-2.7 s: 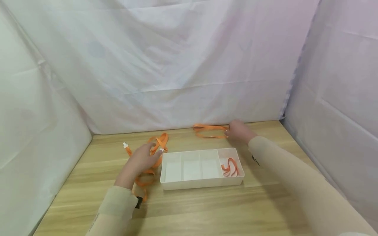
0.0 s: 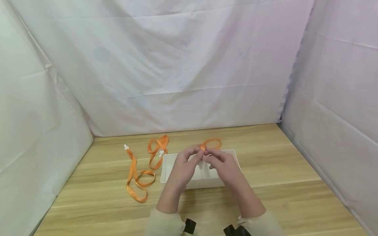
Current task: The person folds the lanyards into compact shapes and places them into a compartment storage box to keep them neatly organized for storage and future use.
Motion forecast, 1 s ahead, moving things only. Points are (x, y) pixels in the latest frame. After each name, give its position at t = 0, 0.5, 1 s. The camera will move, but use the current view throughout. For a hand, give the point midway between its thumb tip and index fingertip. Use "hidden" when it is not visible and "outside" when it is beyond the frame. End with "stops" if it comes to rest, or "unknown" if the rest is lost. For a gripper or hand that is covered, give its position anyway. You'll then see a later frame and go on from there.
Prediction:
left hand: (206, 155) (211, 156) (213, 149)
right hand: (203, 154) (205, 143) (203, 126)

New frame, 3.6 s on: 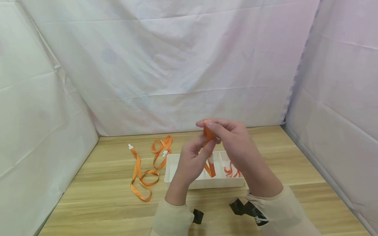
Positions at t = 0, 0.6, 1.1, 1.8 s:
orange lanyard with white clip: (209, 139) (210, 135) (214, 130) (219, 128)
left hand: (218, 142) (219, 153) (220, 157) (218, 160)
right hand: (203, 124) (207, 117) (211, 110) (221, 101)

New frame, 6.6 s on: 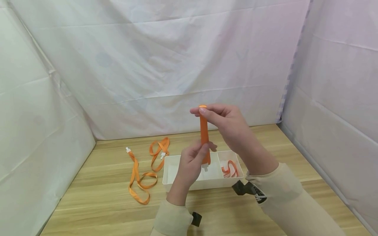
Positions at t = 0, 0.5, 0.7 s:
right hand: (196, 111) (198, 112) (204, 116)

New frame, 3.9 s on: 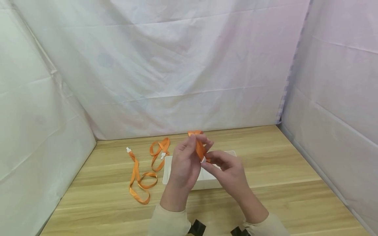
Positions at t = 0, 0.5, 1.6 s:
orange lanyard with white clip: (200, 148) (193, 146) (192, 146)
left hand: (201, 137) (190, 130) (182, 129)
right hand: (204, 164) (203, 165) (212, 176)

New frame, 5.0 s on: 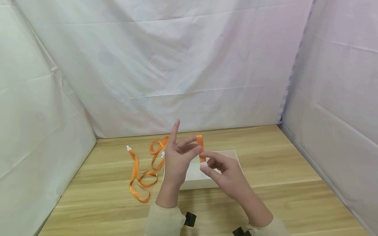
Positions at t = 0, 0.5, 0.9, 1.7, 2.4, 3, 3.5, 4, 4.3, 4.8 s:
orange lanyard with white clip: (201, 150) (203, 154) (205, 154) (209, 149) (214, 152) (214, 154) (215, 154) (213, 155) (213, 158) (209, 154)
left hand: (190, 133) (193, 135) (199, 138) (206, 143) (213, 149) (209, 150) (214, 154) (215, 153) (214, 156) (206, 153)
right hand: (201, 163) (205, 161) (207, 160) (210, 156) (213, 154) (215, 158) (215, 159) (214, 160) (214, 161) (211, 158)

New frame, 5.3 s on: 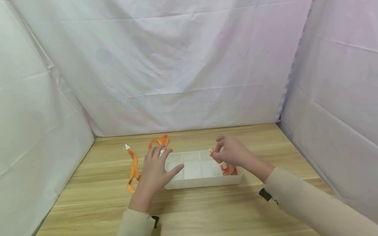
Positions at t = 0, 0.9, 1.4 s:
orange lanyard with white clip: (215, 155) (209, 167) (205, 172)
right hand: (218, 158) (213, 170) (211, 172)

